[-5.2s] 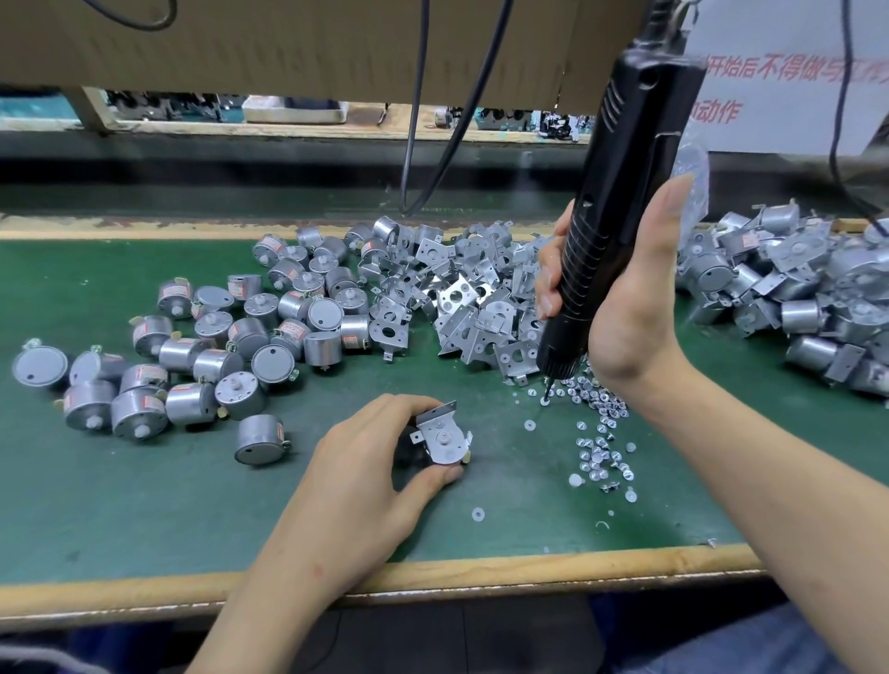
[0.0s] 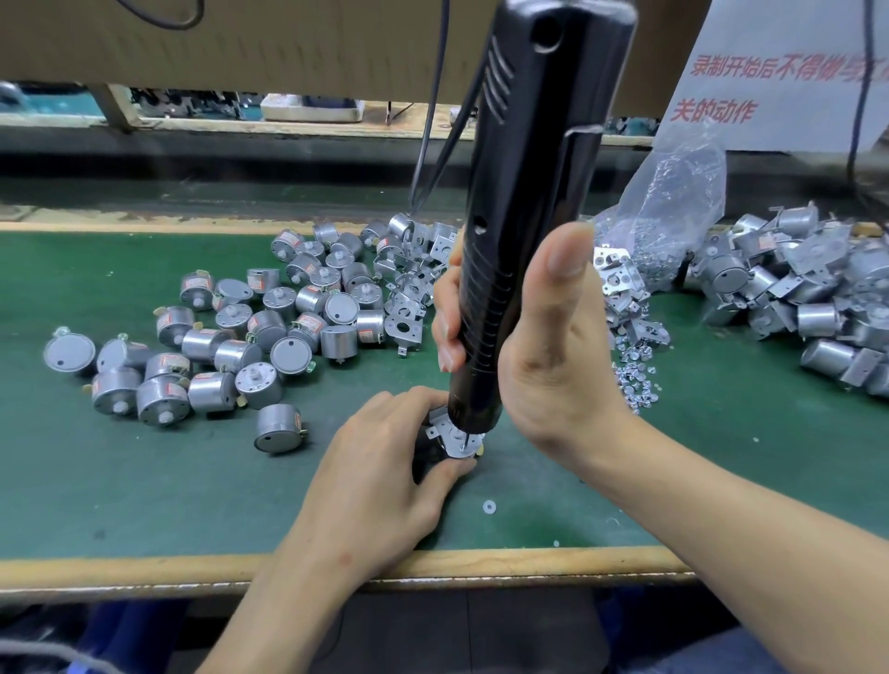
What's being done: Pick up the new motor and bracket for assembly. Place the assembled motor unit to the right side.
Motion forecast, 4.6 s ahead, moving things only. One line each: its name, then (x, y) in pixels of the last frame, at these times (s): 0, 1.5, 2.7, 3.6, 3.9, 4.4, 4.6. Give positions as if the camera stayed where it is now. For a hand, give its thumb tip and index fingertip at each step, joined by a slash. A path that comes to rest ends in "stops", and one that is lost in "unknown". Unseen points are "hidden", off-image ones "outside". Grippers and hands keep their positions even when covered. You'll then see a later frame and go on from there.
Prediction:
black electric screwdriver: (521, 208) (649, 70) (603, 140) (614, 215) (612, 215) (618, 207) (619, 208)
round silver motor: (279, 428) (279, 428) (467, 450) (461, 430) stops
left hand: (473, 464)/(463, 430) (471, 407)/(444, 359) (486, 475)/(479, 446) (476, 460)/(474, 404) (470, 462)/(475, 411) stops
right hand: (558, 206)/(440, 275) (737, 236)/(716, 237) (560, 153)/(542, 159) (681, 149)/(564, 217) (697, 111)/(563, 217) (683, 143)/(566, 215) (688, 135)/(565, 215)

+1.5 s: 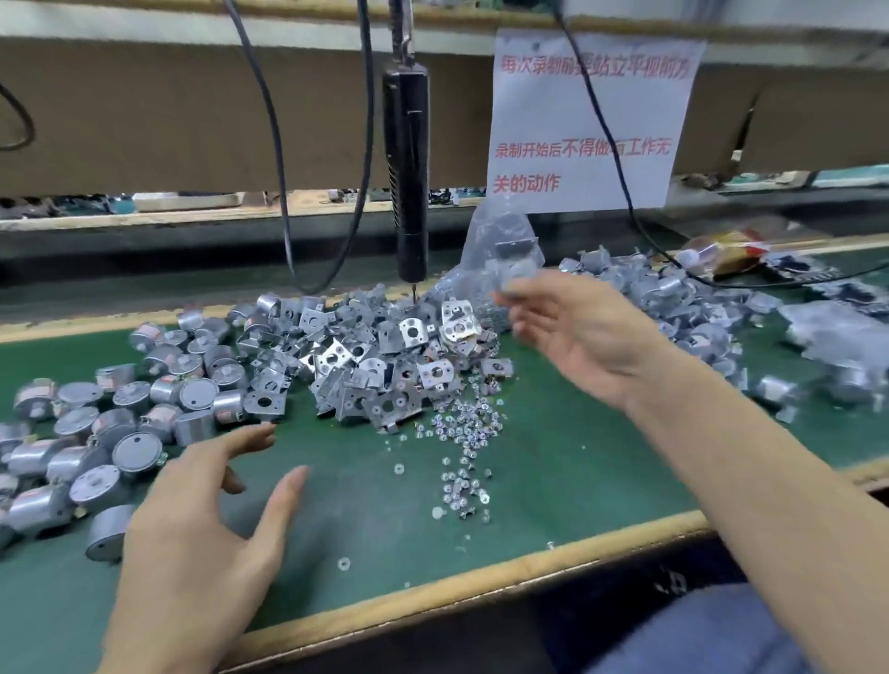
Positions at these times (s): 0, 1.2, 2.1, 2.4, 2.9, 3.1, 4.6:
black electric screwdriver: (408, 174) (381, 229) (406, 285) (400, 286) (406, 278) (406, 279) (415, 285)
round silver motor: (110, 534) (310, 512) (309, 494) stops
left hand: (306, 471)/(276, 430) (340, 532)/(323, 506) (333, 520)/(324, 466) (327, 523)/(326, 472) stops
right hand: (505, 289)/(496, 290) (329, 247)/(331, 249) (429, 235)/(361, 292) (419, 211)/(357, 293) (429, 230)/(359, 291) (427, 225)/(358, 291) (437, 233)/(367, 294)

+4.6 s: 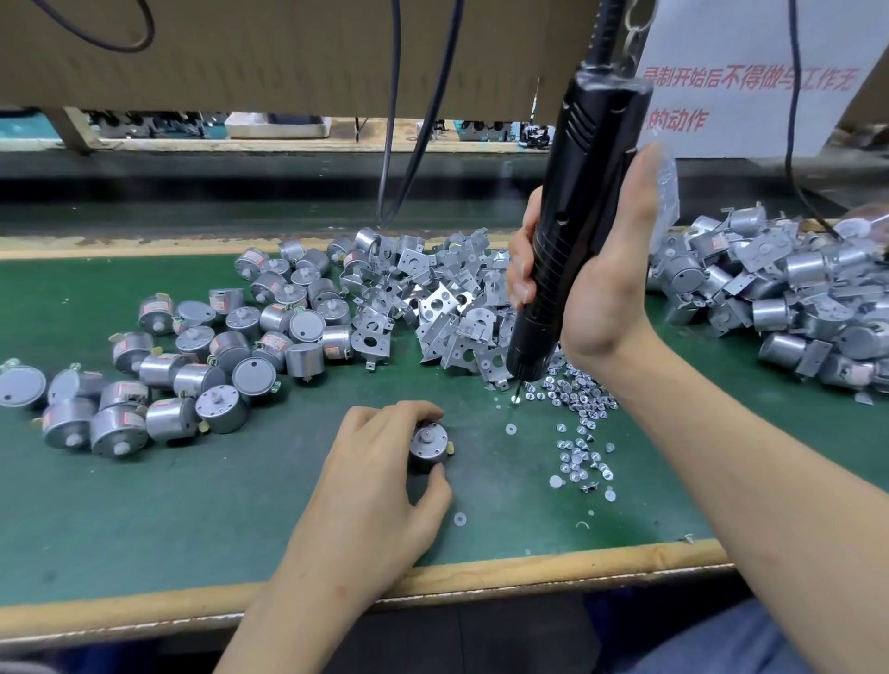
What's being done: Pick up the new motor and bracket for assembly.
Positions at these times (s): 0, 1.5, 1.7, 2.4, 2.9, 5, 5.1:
black electric screwdriver: (574, 225) (569, 193) (543, 197) (519, 201) (520, 194) hidden hidden
metal mounting bracket: hidden (380, 373) (379, 407) (336, 396) (323, 383) (426, 432) (426, 432)
left hand: (436, 475)/(443, 427) (371, 402)/(392, 355) (378, 450)/(385, 396) (364, 418)/(336, 372) (349, 392)/(321, 369) (456, 465)/(427, 420) (457, 464)/(429, 424)
right hand: (628, 159)/(522, 230) (630, 115)/(514, 204) (603, 125)/(489, 214) (576, 131)/(465, 225) (582, 125)/(467, 223) unknown

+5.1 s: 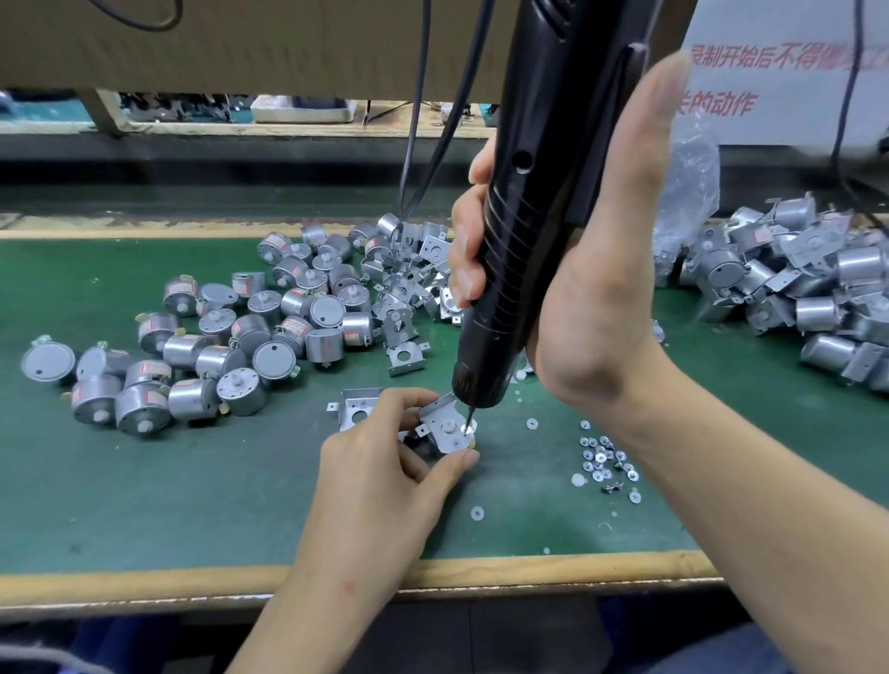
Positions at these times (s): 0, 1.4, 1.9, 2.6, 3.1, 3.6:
black electric screwdriver: hidden hidden hidden (600, 188) (599, 205) (595, 200)
left hand: (477, 458)/(449, 415) (467, 451)/(452, 415) (467, 449)/(444, 421) (471, 434)/(452, 412) (459, 432)/(453, 410) (480, 454)/(455, 408)

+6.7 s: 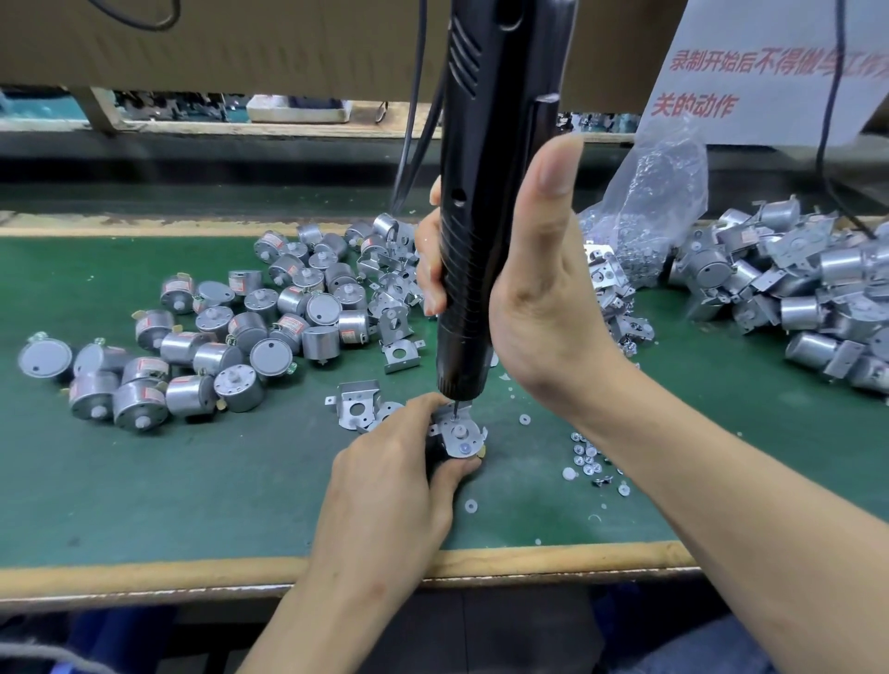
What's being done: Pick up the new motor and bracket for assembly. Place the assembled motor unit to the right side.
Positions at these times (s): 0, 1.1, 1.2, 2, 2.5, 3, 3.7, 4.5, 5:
black electric screwdriver: (486, 174) (522, 87) (522, 87) (522, 87) (490, 112) (564, 122) (612, 178) (598, 196) (593, 203)
round silver motor: (457, 441) (443, 413) (470, 407) outside hidden hidden hidden hidden hidden
round silver motor: (272, 359) (272, 359) (272, 359) (272, 359) (272, 359) (276, 384) (288, 397) (293, 379) (392, 400)
metal mounting bracket: (458, 431) (432, 401) (459, 394) outside hidden hidden hidden hidden hidden
left hand: (476, 455)/(460, 406) (439, 451)/(437, 377) (464, 443)/(436, 357) (466, 442)/(455, 391) (299, 387)/(266, 335) (306, 387)/(276, 372) (298, 401)/(284, 389) (313, 391)/(289, 363) (414, 418)/(400, 390)
right hand: (555, 145)/(426, 239) (430, 393)/(441, 384) (462, 388)/(459, 382) (708, 154)/(651, 187) (486, 176)/(501, 112) (500, 128)/(495, 114) (618, 111)/(562, 183) (601, 139)/(552, 200) (594, 139)/(549, 205)

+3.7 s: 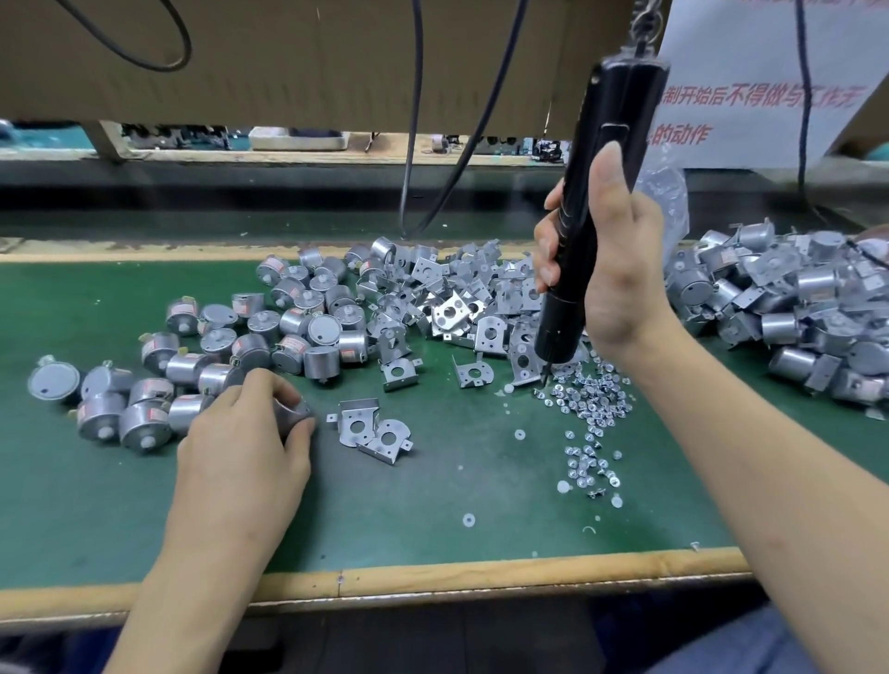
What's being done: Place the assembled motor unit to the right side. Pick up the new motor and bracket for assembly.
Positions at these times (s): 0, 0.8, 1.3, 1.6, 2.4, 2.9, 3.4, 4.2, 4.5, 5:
black electric screwdriver: (593, 208) (582, 224) (577, 230) (574, 227) (536, 213) (532, 212) (533, 211) (530, 198) (533, 188) (534, 186)
round silver motor: (290, 416) (296, 398) (391, 417) (447, 449) (446, 454) stops
metal mounting bracket: (388, 439) (388, 439) (388, 439) (388, 439) (388, 439) (383, 439) (374, 434) (423, 422) (446, 446) (443, 441)
left hand: (300, 420)/(287, 407) (315, 409)/(292, 382) (413, 434)/(399, 408) (468, 477)/(455, 431) (448, 482)/(432, 396) (424, 452)/(396, 426) (375, 441)/(371, 450) (416, 440)/(415, 440) (435, 437)/(427, 432) (438, 439)/(423, 442)
right hand: (595, 151)/(548, 213) (581, 174)/(539, 227) (575, 174)/(537, 232) (571, 164)/(534, 227) (528, 164)/(485, 219) (524, 162)/(482, 219) (521, 161)/(483, 219) (518, 142)/(477, 212) (524, 132)/(478, 203) (528, 128)/(481, 199)

